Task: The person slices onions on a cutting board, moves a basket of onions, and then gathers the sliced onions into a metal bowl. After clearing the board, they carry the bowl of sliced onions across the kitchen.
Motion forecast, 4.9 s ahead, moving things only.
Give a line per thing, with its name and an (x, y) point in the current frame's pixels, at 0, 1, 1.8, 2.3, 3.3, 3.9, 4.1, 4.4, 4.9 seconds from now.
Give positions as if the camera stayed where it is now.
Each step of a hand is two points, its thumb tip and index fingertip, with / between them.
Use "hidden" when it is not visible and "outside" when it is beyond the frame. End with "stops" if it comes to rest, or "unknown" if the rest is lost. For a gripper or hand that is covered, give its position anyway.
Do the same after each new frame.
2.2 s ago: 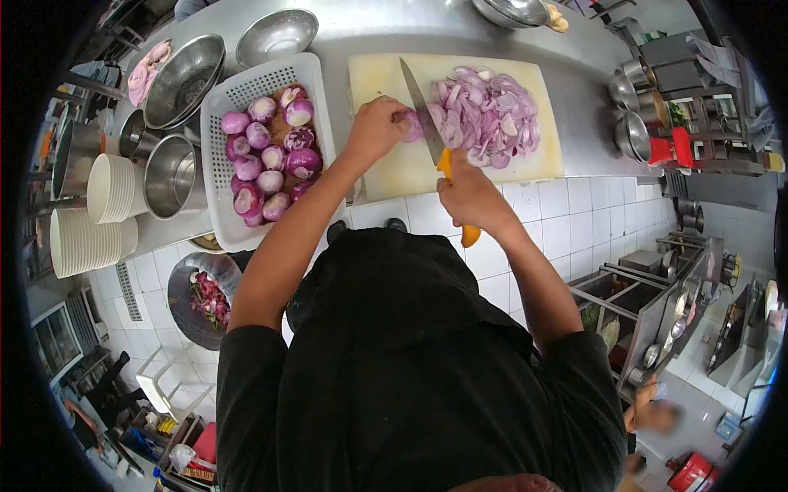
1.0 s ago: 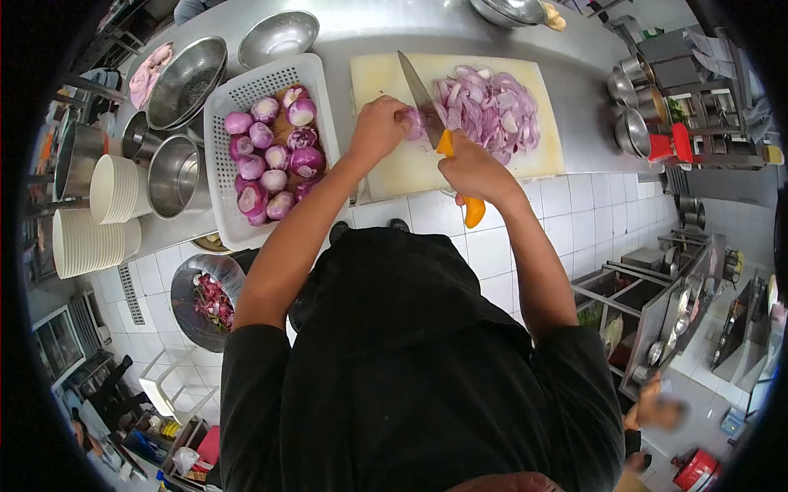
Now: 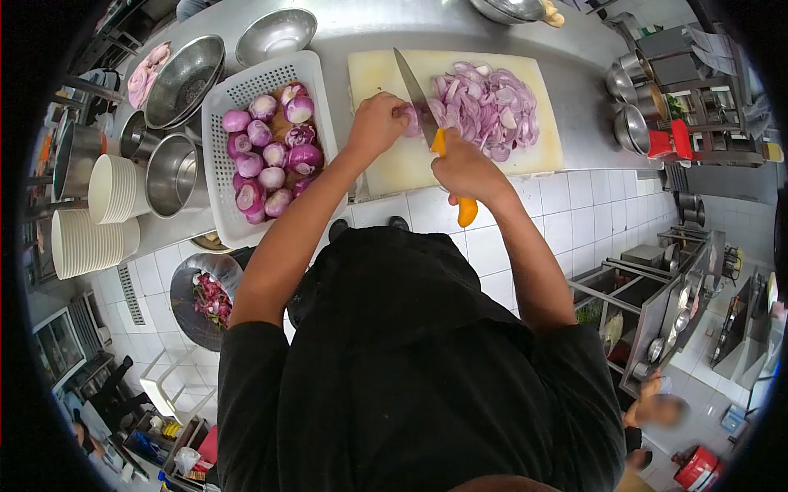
right hand: (445, 163)/(445, 147) (437, 165)/(442, 154) (439, 155)/(448, 144) (443, 173)/(449, 163) (442, 175)/(447, 164) (442, 174)/(446, 162) (441, 177)/(446, 166) (428, 161)/(433, 147) (440, 179)/(444, 166)

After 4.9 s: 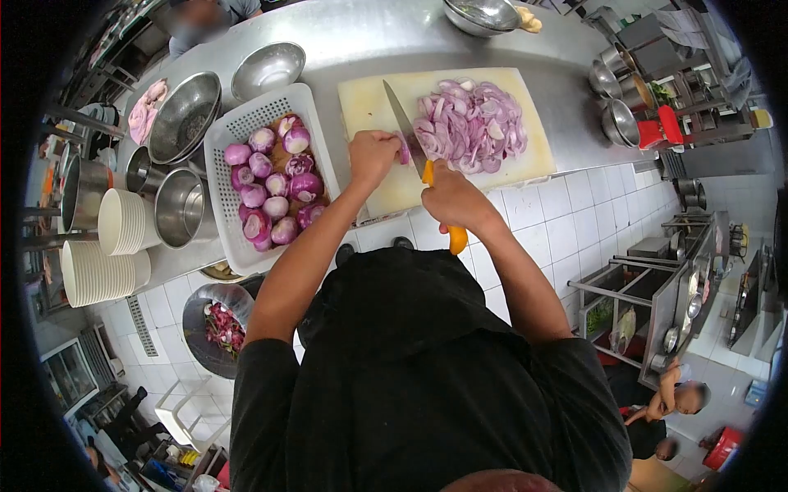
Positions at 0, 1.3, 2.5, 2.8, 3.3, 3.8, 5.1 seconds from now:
knife with orange handle: (424, 166) (415, 149) (410, 158) (418, 154) (417, 160) (414, 163) (443, 119)
left hand: (396, 142)/(396, 142) (398, 139)/(396, 139) (397, 140)/(397, 142) (397, 141)/(396, 141) (398, 141)/(397, 142) (397, 142)/(396, 143) (443, 142)/(442, 133)
right hand: (433, 195)/(436, 183) (422, 179)/(427, 166) (414, 189)/(423, 176) (425, 179)/(431, 167) (428, 186)/(432, 176) (423, 188)/(428, 178) (460, 170)/(469, 156)

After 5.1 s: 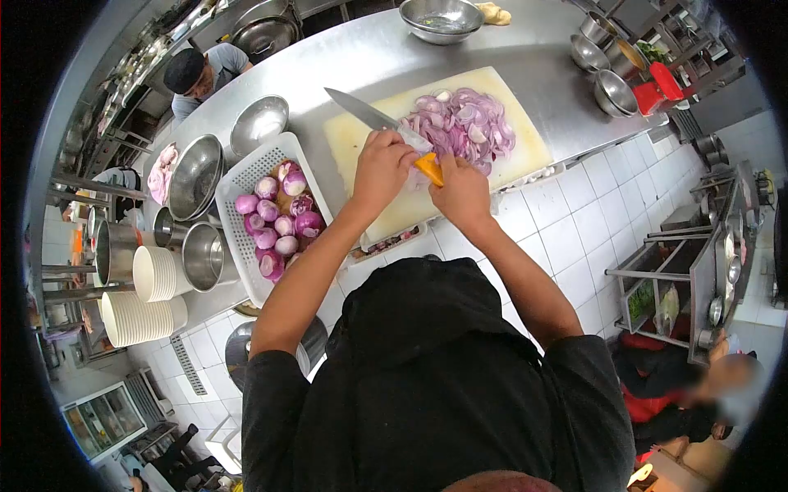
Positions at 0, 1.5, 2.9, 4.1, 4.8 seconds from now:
knife with orange handle: (406, 139) (406, 164) (374, 182) stops
white basket of peeled onions: (276, 215) (276, 215) (271, 225) (350, 376) (385, 314)
left hand: (416, 160)/(414, 152) (389, 158)/(387, 156) (281, 286)/(292, 279) (339, 423)/(334, 404) (369, 342)/(367, 341)
right hand: (441, 183)/(447, 167) (411, 206)/(424, 187) (353, 260)/(366, 240) (446, 357)/(448, 347) (466, 363)/(469, 358)

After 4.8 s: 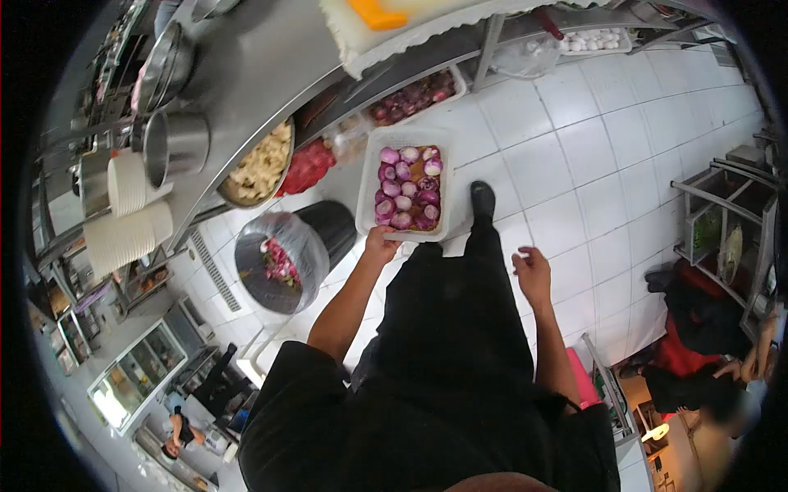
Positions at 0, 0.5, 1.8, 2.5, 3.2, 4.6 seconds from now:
white basket of peeled onions: (406, 184) (404, 113) (392, 109) stops
deep steel bowl: (176, 146) (176, 146) (176, 143) (131, 143) outside (617, 15)
left hand: (389, 225)/(387, 224) (394, 134)/(399, 133) (149, 179)/(158, 172) (121, 194)/(117, 188) outside (625, 17)/(612, 8)
right hand: (515, 257)/(520, 251) (546, 254)/(550, 251) (398, 46)/(395, 13) outside outside outside

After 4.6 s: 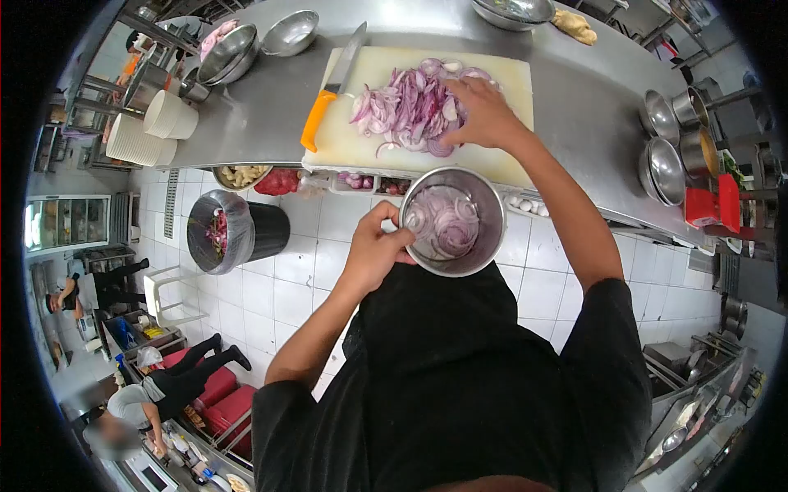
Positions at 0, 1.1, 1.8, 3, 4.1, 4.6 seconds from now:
deep steel bowl: (452, 221) (454, 168) (436, 225) (471, 210) (376, 191) (390, 194)
left hand: (414, 233)/(403, 226) (417, 184)/(406, 179) (403, 242)/(393, 236) (441, 223)/(431, 216) (346, 218)/(339, 214) (359, 213)/(350, 208)
right hand: (450, 135)/(448, 86) (463, 130)/(450, 107) (469, 123)/(487, 92) (465, 219)/(460, 187) (383, 96)/(358, 95) (395, 175)/(364, 170)

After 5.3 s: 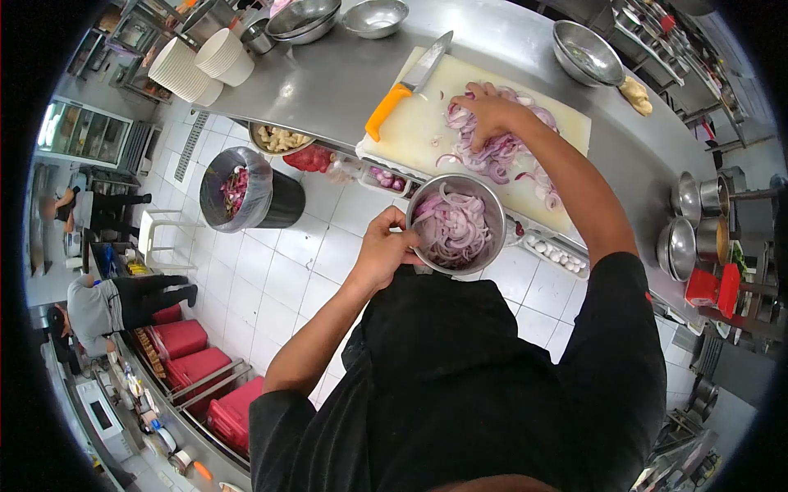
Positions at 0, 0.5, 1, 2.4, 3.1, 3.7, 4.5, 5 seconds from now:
deep steel bowl: (456, 224) (447, 204) (462, 196) (470, 205) (508, 176) (511, 189) (477, 257) (504, 243)
pile of sliced onions: (499, 135) (497, 132) (507, 133) (497, 128) (502, 131) (526, 125) (500, 137) (502, 143)
left hand: (419, 236)/(410, 229) (409, 222)/(402, 215) (424, 207)/(417, 200) (432, 221)/(423, 214) (469, 182)/(462, 179) (465, 203)/(457, 197) (448, 267)/(441, 260) (482, 251)/(474, 246)
right hand: (482, 145)/(457, 104) (480, 113)/(464, 100) (505, 102)/(490, 81) (502, 127)/(485, 113) (517, 150)/(506, 125) (569, 148)/(569, 133) (525, 147)/(542, 114) (542, 175)/(548, 157)

